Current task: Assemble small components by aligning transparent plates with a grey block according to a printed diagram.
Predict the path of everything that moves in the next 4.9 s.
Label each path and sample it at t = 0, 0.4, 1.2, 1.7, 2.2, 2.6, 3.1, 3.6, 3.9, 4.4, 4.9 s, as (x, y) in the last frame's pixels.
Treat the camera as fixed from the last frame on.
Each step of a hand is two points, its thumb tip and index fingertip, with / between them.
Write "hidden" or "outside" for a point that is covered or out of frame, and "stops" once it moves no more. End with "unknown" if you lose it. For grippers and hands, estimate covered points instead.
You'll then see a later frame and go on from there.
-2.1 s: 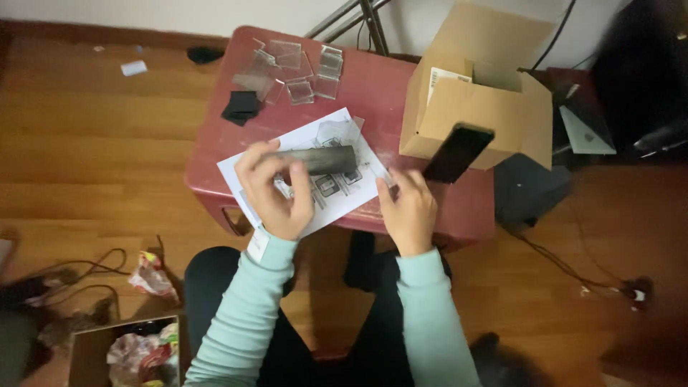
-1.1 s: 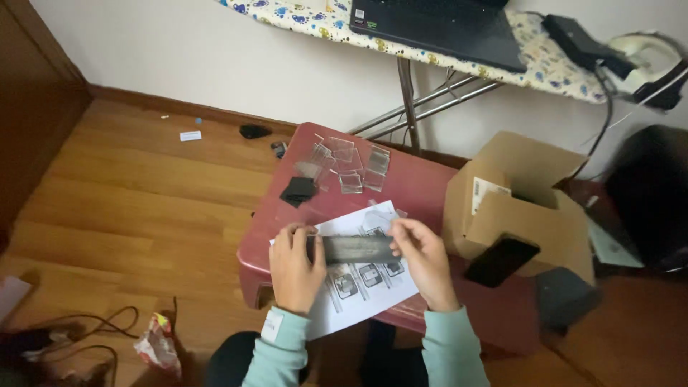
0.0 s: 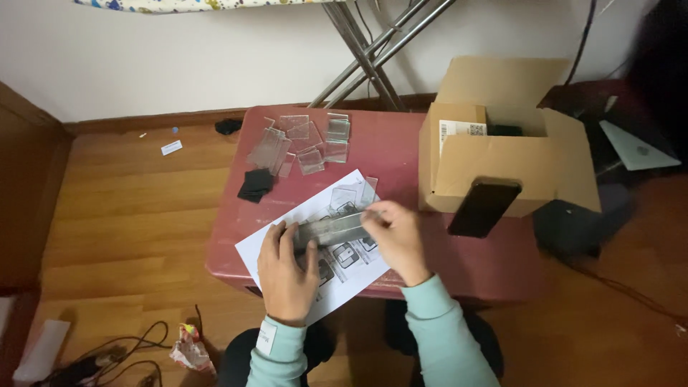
clear rectangular plate: (349, 224) (366, 214) (360, 218) (373, 210) (380, 215) (365, 220) (364, 223) (365, 221) (367, 220) (363, 225) (358, 226)
right hand: (363, 218)/(363, 211) (374, 209)/(374, 206) (367, 209)/(372, 223) (384, 208)/(388, 199) (393, 212)/(398, 204) (378, 215)/(382, 210) (375, 217)/(382, 210) (375, 218)/(380, 210) (377, 214)/(381, 206) (372, 219)/(375, 210) (371, 222)/(374, 212)

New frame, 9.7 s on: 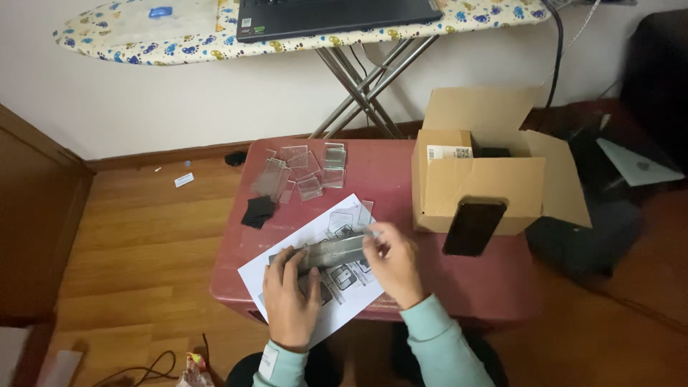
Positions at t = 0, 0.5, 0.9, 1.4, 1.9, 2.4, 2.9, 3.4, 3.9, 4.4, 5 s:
grey rectangular block: (323, 254) (323, 253) (323, 253) (321, 256) (321, 257) (319, 259) (343, 232) (317, 223) (309, 251) (290, 260) (319, 259)
clear rectangular plate: (354, 243) (350, 243) (367, 237) (360, 243) (376, 234) (377, 224) (384, 222) (369, 224) (315, 243) (313, 274) (326, 268)
left hand: (313, 270)/(304, 251) (314, 269)/(304, 253) (317, 271)/(307, 253) (310, 272)/(299, 252) (305, 277)/(278, 249) (292, 283)/(274, 260) (328, 241)/(302, 200) (290, 208)/(329, 210) (296, 225)/(322, 231) (304, 253)/(310, 241) (312, 233)/(331, 248)
right hand: (366, 238)/(366, 229) (364, 240)/(366, 230) (381, 231)/(382, 220) (370, 237)/(376, 224) (392, 230)/(384, 219) (392, 228)/(384, 220) (397, 226)/(392, 217) (387, 230)/(379, 217) (328, 259)/(324, 239) (328, 279)/(324, 261) (336, 278)/(336, 260)

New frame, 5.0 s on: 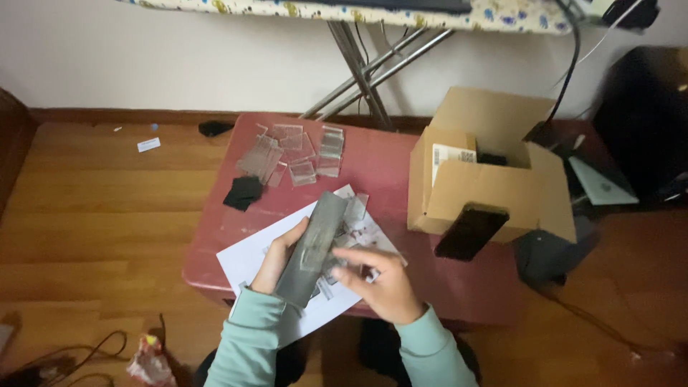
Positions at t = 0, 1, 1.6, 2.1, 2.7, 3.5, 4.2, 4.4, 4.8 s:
clear rectangular plate: (323, 261) (333, 248) (334, 248) (331, 256) (327, 263) (321, 277) (333, 245) (323, 260) (327, 245)
right hand: (334, 274)/(333, 253) (336, 263)/(340, 244) (340, 263)/(341, 246) (338, 268)/(340, 249) (333, 268)/(332, 250) (332, 288)/(330, 265) (337, 258)/(340, 239) (333, 272)/(335, 253) (335, 257)/(339, 240)

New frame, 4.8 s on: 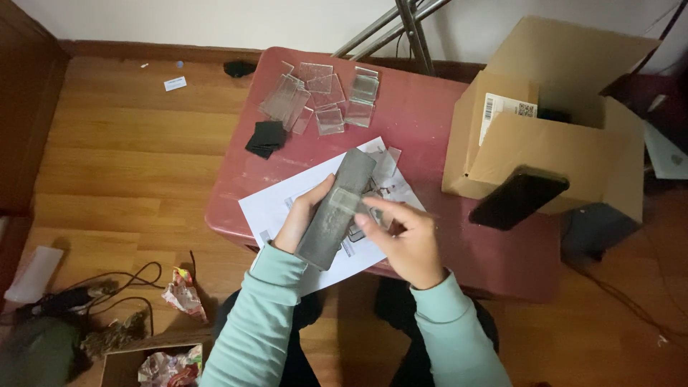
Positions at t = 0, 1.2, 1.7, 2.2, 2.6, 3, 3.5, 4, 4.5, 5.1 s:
grey rectangular block: (337, 210) (336, 208) (335, 207) (334, 208) (335, 209) (332, 208) (331, 206) (327, 203) stops
clear rectangular plate: (351, 205) (349, 212) (338, 233) (350, 209) (341, 229) (329, 248) (345, 222) (335, 235) (335, 246) (340, 239)
left hand: (335, 178)/(353, 196) (333, 175)/(349, 196) (333, 175)/(351, 192) (337, 174)/(354, 189) (335, 173)/(341, 195) (331, 171)/(349, 199) (328, 171)/(340, 198) (320, 171)/(355, 182) (316, 164)/(356, 176) (324, 164)/(342, 186)
right hand: (359, 219)/(364, 201) (354, 228)/(356, 205) (346, 248)/(343, 224) (354, 226)/(356, 200) (346, 247)/(341, 220) (339, 262)/(333, 237) (350, 241)/(349, 213) (344, 254)/(340, 228) (345, 260)/(340, 235) (350, 257)/(346, 231)

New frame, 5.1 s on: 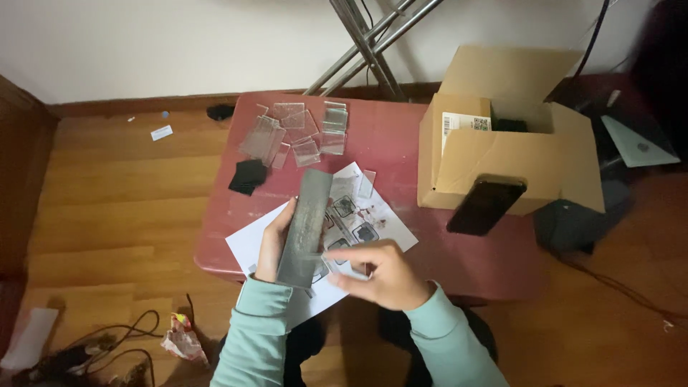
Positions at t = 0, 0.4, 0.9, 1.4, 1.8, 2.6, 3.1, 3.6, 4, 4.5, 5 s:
clear rectangular plate: (321, 263) (364, 211) (363, 211) (346, 210) (314, 244) (310, 276) (321, 254) (318, 258) (323, 250) (318, 258) (313, 277)
left hand: (299, 195)/(319, 213) (294, 194)/(328, 204) (287, 196)/(323, 199) (290, 193)/(326, 197) (290, 196)/(328, 201) stops
right hand: (334, 279)/(326, 255) (369, 221)/(372, 200) (367, 217)/(365, 209) (357, 226)/(349, 202) (323, 258)/(316, 234) (318, 287)/(308, 269) (326, 269)/(320, 245) (323, 272)/(317, 252) (330, 261)/(323, 244) (323, 271)/(316, 252) (321, 286)/(313, 270)

